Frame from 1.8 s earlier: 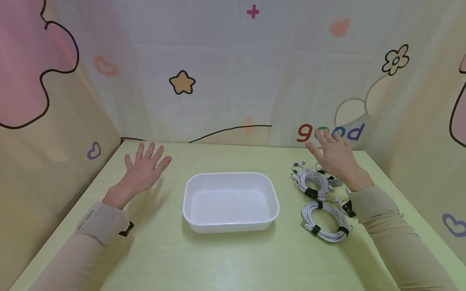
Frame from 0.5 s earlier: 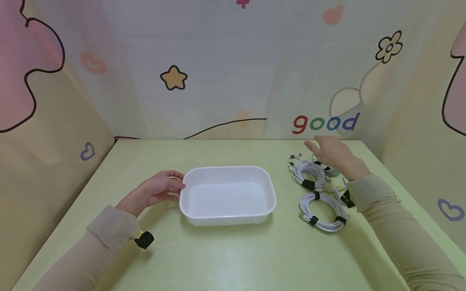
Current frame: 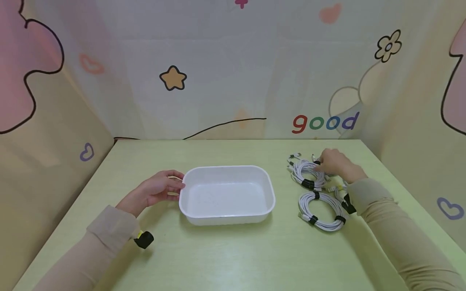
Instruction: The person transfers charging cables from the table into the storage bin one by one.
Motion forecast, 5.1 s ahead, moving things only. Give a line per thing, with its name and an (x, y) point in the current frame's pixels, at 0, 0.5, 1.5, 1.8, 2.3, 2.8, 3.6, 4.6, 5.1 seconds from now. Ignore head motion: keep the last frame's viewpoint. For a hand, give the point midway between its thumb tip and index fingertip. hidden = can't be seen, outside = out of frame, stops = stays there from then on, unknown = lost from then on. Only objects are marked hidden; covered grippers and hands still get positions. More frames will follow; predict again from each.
thick white cable coil with one wide black strap: (308, 175) (308, 174) (305, 173) (305, 173) (301, 171) (295, 166) (280, 161) (250, 166) (237, 169)
right hand: (316, 168) (317, 169) (311, 168) (310, 168) (308, 167) (301, 161) (287, 156) (260, 158) (246, 162)

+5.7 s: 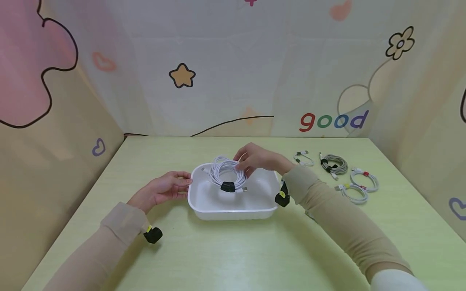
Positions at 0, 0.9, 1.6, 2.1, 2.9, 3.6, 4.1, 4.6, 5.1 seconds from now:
thick white cable coil with one wide black strap: (227, 175) (219, 180) (220, 189) stops
large white cable coil with three black straps: (327, 210) (327, 210) (327, 210) (327, 210) (330, 209) (328, 207) (324, 205) (320, 201) (315, 191)
right hand: (237, 166) (230, 170) (240, 159) (285, 157) (315, 189) (317, 187) (316, 186) (315, 182) (311, 175)

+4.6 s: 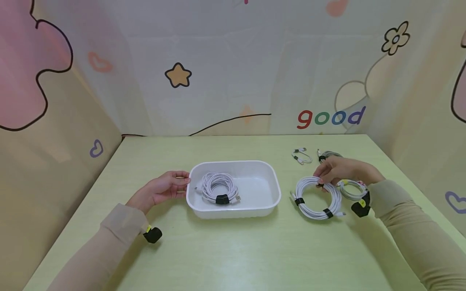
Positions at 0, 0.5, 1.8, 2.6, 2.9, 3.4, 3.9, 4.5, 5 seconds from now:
large white cable coil with three black straps: (317, 198) (313, 188) (270, 173) (255, 177) (253, 180) (252, 186) (250, 189) stops
right hand: (313, 180) (309, 172) (273, 158) (258, 161) (255, 164) (256, 163) (292, 145) (305, 160) (307, 164)

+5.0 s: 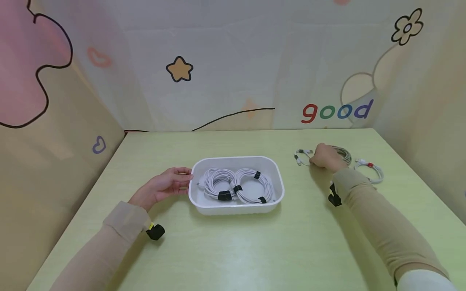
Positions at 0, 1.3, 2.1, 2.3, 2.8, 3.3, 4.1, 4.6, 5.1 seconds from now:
short thin white cable: (304, 158) (299, 158) (284, 151) (279, 151) (263, 152) (246, 156) (222, 178) stops
right hand: (311, 160) (305, 155) (291, 149) (286, 148) (270, 150) (254, 153) (242, 158) (290, 138) (338, 153)

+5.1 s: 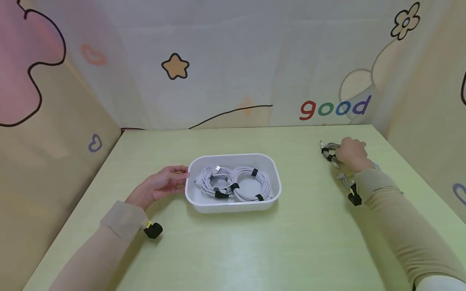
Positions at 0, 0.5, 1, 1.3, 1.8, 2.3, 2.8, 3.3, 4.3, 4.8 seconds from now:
gray cable coil with black straps: (333, 152) (332, 156) (329, 154) (328, 154) (326, 156) (320, 156) (309, 150) (295, 147) (271, 155) (264, 159)
right hand: (338, 151) (338, 153) (334, 151) (332, 149) (330, 151) (325, 150) (313, 145) (299, 143) (276, 149) (269, 152)

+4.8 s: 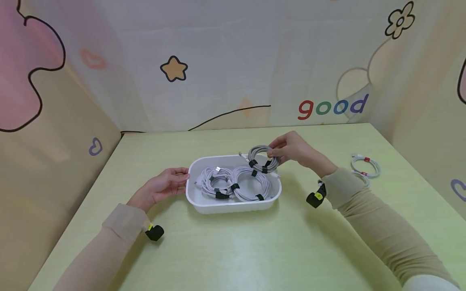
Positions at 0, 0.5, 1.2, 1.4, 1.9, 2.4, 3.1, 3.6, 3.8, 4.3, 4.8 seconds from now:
gray cable coil with black straps: (263, 158) (256, 165) (253, 177) stops
white cable coil with yellow tie: (359, 179) (359, 179) (359, 179) (359, 179) (355, 178) (342, 176) (332, 173) (324, 166) (321, 164) (310, 161) (296, 160)
right hand: (268, 152) (261, 157) (302, 144) (323, 151) (344, 167) (339, 168) (331, 167) (323, 162) (320, 160) (310, 156) (297, 155)

